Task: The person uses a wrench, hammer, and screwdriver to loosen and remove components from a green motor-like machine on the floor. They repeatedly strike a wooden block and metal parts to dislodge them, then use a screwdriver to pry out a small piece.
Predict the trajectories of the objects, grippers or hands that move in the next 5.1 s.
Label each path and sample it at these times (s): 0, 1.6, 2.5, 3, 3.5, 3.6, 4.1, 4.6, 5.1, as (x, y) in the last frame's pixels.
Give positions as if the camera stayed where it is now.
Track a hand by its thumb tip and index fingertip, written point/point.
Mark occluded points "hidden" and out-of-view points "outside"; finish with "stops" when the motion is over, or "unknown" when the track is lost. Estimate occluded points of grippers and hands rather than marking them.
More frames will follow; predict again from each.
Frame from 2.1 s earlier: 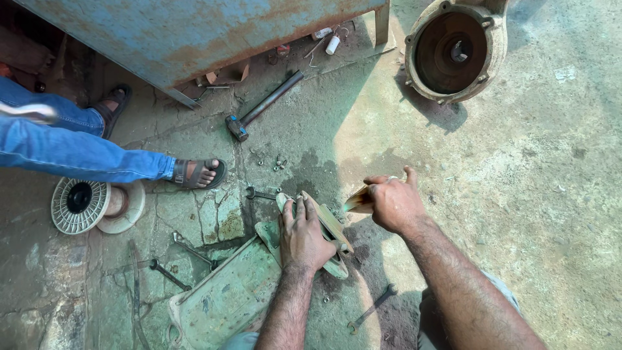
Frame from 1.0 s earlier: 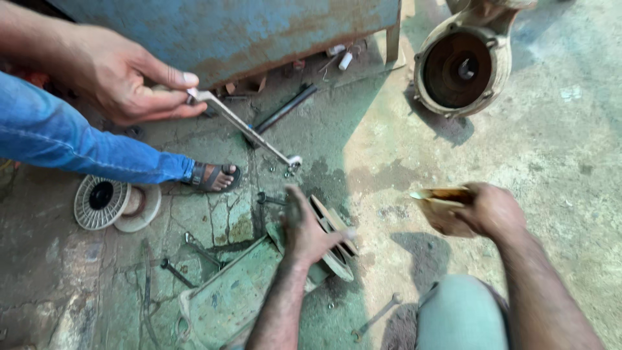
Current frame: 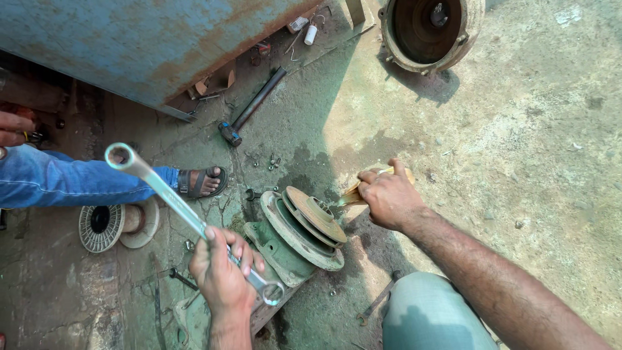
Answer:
long silver ring wrench: (194, 222) (306, 288) (372, 232) (379, 262) (379, 257) (377, 255) (382, 259) (394, 246) (397, 236)
stained cut-open plastic container: (369, 188) (590, 219) (583, 217) stops
left hand: (206, 230)/(229, 241) (274, 298)/(318, 294) (329, 265)/(280, 216) (320, 260)/(276, 213) (318, 258)/(275, 212) (320, 259)/(276, 211) (329, 266)/(281, 217) (331, 264)/(283, 213) (259, 241)/(236, 226)
right hand: (380, 197)/(371, 192) (537, 230)/(559, 192) (367, 236)/(357, 222) (354, 249)/(355, 252) (352, 247)/(346, 242) (346, 249)/(349, 246) (386, 291)/(398, 260) (406, 282)/(416, 279) (415, 265)/(423, 254)

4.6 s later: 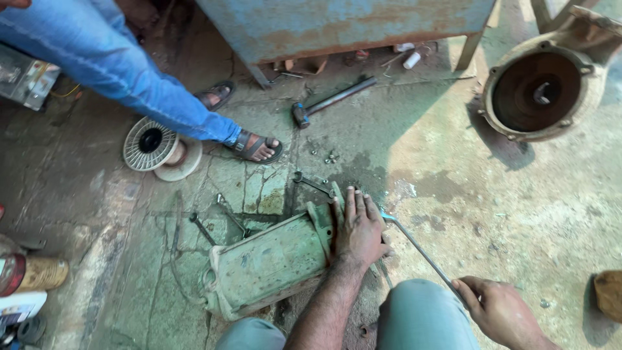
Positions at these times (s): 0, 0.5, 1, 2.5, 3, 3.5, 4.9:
hammer with metal pipe handle: (332, 99) (332, 99) (379, 114) (580, 285) outside (433, 340) (456, 345)
left hand: (392, 251)/(365, 194) (331, 209)/(308, 190) (320, 200)/(307, 187) (331, 207)/(314, 185) (387, 221)/(375, 225) (402, 254)/(392, 207) (402, 227)/(379, 191)
right hand: (456, 288)/(459, 290) (455, 280)/(462, 274) (345, 132)/(353, 122) (508, 317)/(523, 312) outside outside (441, 341)/outside

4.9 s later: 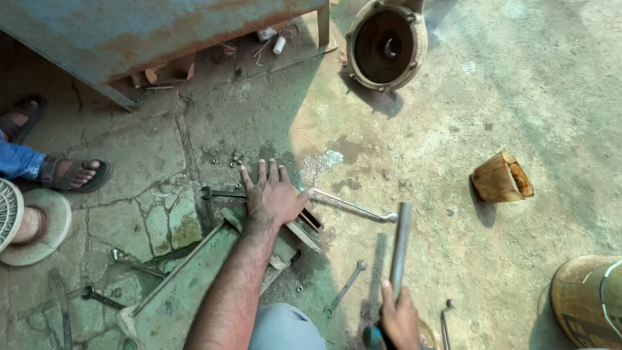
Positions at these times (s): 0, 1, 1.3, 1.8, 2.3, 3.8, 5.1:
long silver ring wrench: (350, 204) (353, 189) (366, 191) (358, 210) (360, 207) (355, 212) (365, 230)
hammer with metal pipe handle: (397, 277) (440, 238) (440, 238) (440, 238) (440, 238) (440, 238) (438, 265)
left hand: (310, 189)/(278, 165) (289, 181)/(274, 168) (289, 180)/(275, 169) (291, 178)/(278, 168) (291, 179)/(280, 169) (297, 182)/(289, 179) (316, 192)/(306, 192)
right hand: (383, 280)/(389, 289) (366, 192)/(371, 187) (374, 196)/(375, 189) (376, 224)/(366, 210) (371, 222)/(360, 209) (375, 232)/(357, 217) (422, 277)/(435, 284)

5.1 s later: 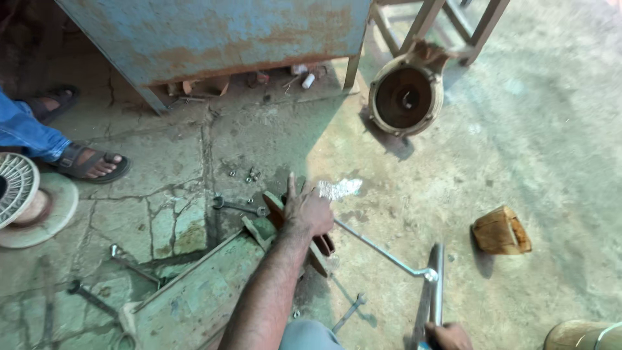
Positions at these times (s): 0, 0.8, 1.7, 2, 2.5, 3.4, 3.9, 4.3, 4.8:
long silver ring wrench: (381, 251) (381, 251) (381, 251) (381, 251) (381, 251) (392, 217) (375, 197) (364, 195) (391, 174)
hammer with metal pipe handle: (435, 306) (421, 323) (400, 323) (444, 309) (446, 288) (442, 281) stops
left hand: (328, 213)/(316, 213) (348, 230)/(318, 220) (337, 227)/(324, 214) (340, 209)/(324, 212) (334, 242)/(299, 190) (328, 238)/(294, 190) (330, 238)/(293, 190) (327, 238)/(293, 189) (328, 242)/(295, 194)
right hand: (417, 317)/(429, 327) outside (399, 333)/(421, 328) (416, 319)/(441, 321) (404, 287)/(418, 268) (369, 232)/(367, 232) (345, 220)/(353, 220) (342, 219)/(343, 214) (341, 201)/(347, 191)

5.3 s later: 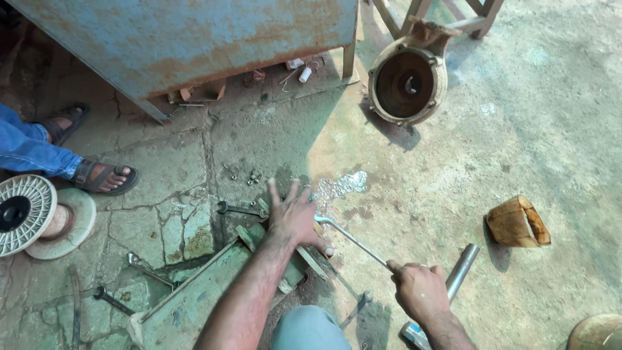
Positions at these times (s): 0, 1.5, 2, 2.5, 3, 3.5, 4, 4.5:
long silver ring wrench: (367, 250) (368, 266) (368, 266) (368, 266) (368, 266) (368, 266) (368, 252) (379, 239)
hammer with metal pipe handle: (450, 287) (419, 322) (421, 321) (423, 319) (443, 313) (425, 320) (428, 311) (428, 311)
left hand: (331, 254)/(311, 204) (346, 230)/(320, 219) (343, 223)/(317, 226) (323, 219)/(319, 220) (325, 218)/(319, 221) (324, 259)/(304, 205) (330, 259)/(298, 208) (329, 259)/(296, 209)
right hand: (398, 275)/(391, 267) outside outside (400, 329)/(425, 323) (410, 330)/(440, 327) (400, 333)/(428, 332) (364, 267)/(374, 242) (373, 250)/(374, 243)

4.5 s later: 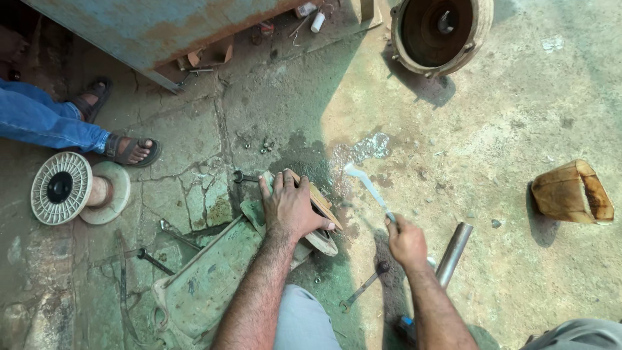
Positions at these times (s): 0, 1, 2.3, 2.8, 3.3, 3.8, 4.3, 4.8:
long silver ring wrench: (386, 209) (357, 185) (368, 210) (382, 228) (382, 228) (382, 228) (396, 230) (406, 168)
left hand: (332, 228)/(299, 176) (332, 226)/(300, 173) (350, 200)/(305, 136) (242, 216)/(153, 172) (315, 183)/(281, 171) (313, 181)/(285, 174) (310, 181)/(289, 174) (310, 183)/(285, 177)
right hand: (386, 217)/(390, 209) (362, 196)/(374, 196) (368, 218)/(358, 187) (383, 198)/(387, 165) (375, 175)/(378, 158) (345, 179)/(346, 165) (367, 226)/(359, 194) (394, 169)/(393, 145)

